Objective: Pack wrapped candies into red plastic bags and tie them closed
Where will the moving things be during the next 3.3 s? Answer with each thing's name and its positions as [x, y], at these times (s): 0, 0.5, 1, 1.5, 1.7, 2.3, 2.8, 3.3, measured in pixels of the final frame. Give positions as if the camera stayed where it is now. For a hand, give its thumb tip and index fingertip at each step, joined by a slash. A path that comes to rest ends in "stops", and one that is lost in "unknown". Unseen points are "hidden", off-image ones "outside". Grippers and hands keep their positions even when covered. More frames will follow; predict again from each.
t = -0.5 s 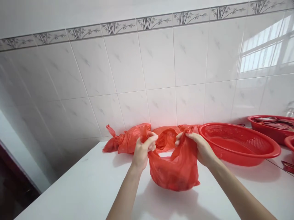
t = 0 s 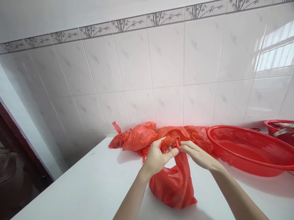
red plastic bag of candies: [173, 182] [173, 174] [175, 161] [177, 178] [178, 181] [173, 189] [179, 176] [182, 181]
left hand: [180, 150]/[175, 147] [167, 135]/[163, 141] [152, 129]/[152, 140] [166, 144]/[162, 150] [172, 149]/[167, 149] [168, 144]/[168, 140] [174, 161]/[181, 161] [181, 163]/[182, 147]
right hand: [178, 146]/[180, 156] [170, 153]/[172, 158] [185, 132]/[187, 140] [170, 143]/[176, 149] [168, 154]/[167, 157] [164, 150]/[179, 161] [169, 148]/[175, 156] [171, 151]/[178, 161]

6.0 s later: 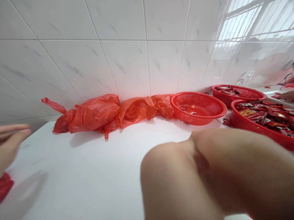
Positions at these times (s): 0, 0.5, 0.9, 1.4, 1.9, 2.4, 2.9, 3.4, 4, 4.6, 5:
red plastic bag: hidden hidden [138, 111] [130, 114] [128, 114] [129, 116] [134, 121] [133, 128] [140, 136] [143, 138] [143, 144]

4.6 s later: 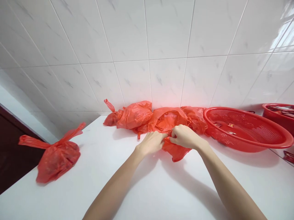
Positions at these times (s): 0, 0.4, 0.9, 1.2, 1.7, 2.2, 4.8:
red plastic bag: [175, 147] [173, 152] [170, 149] [165, 146] [164, 143] [175, 158] [178, 165]
left hand: [159, 141]/[165, 143] [160, 147]/[165, 143] [157, 158]/[158, 152] [158, 148]/[163, 151] [152, 152]/[153, 150] [167, 170]/[168, 169] [148, 147]/[148, 151]
right hand: [175, 138]/[179, 138] [177, 141]/[178, 144] [181, 145]/[168, 132] [178, 139]/[169, 139] [174, 147]/[175, 139] [188, 167]/[185, 157] [216, 126]/[218, 127]

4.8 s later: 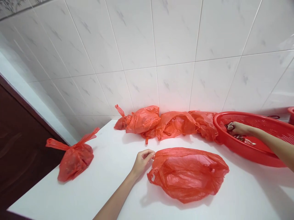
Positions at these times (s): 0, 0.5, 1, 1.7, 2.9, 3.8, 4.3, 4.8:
red plastic bag: [187, 174] [192, 177] [192, 177] [186, 170] [184, 165] [183, 161] [181, 163] [184, 165]
handful of wrapped candies: [232, 128] [246, 122] [239, 115] [178, 163] [176, 169] [176, 169] [179, 163] [180, 166]
left hand: [156, 152]/[156, 157] [162, 186]/[167, 158] [172, 195]/[174, 166] [158, 164]/[164, 163] [165, 170]/[166, 162] [159, 165]/[158, 169] [156, 154]/[155, 152] [161, 150]/[160, 147]
right hand: [231, 133]/[232, 134] [238, 121]/[239, 122] [227, 114]/[231, 112] [182, 158]/[179, 159] [159, 207]/[162, 206] [176, 181]/[176, 172] [201, 162]/[199, 150] [213, 148]/[211, 150]

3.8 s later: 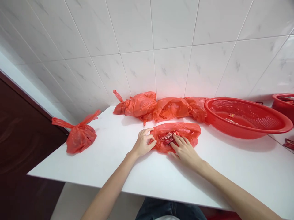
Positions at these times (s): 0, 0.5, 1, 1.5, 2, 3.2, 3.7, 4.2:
red plastic bag: [175, 137] [173, 137] [175, 136] [177, 133] [182, 137] [176, 124] [174, 130] [171, 128]
left hand: [155, 141]/[154, 144] [152, 130]/[151, 129] [156, 124]/[155, 123] [180, 109]/[183, 106] [169, 98]/[170, 92] [175, 113]/[166, 117] [163, 118]/[154, 122] [163, 104]/[160, 104]
right hand: [169, 152]/[169, 147] [190, 138]/[189, 129] [200, 125]/[198, 127] [183, 109]/[183, 106] [198, 104]/[195, 112] [195, 108]/[191, 109] [191, 114]/[190, 116] [188, 114]/[185, 113]

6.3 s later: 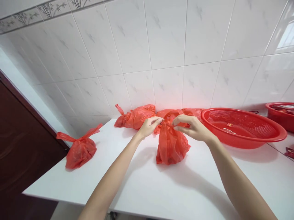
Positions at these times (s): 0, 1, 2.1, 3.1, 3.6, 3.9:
red plastic bag: [172, 145] [170, 154] hidden [79, 153] stops
left hand: [164, 120]/[166, 122] [174, 118]/[178, 112] unknown
right hand: [175, 128]/[174, 130] [177, 122]/[179, 122] [203, 135]/[200, 131] [187, 169]/[181, 171] [186, 171]/[179, 171] [184, 163]/[179, 165]

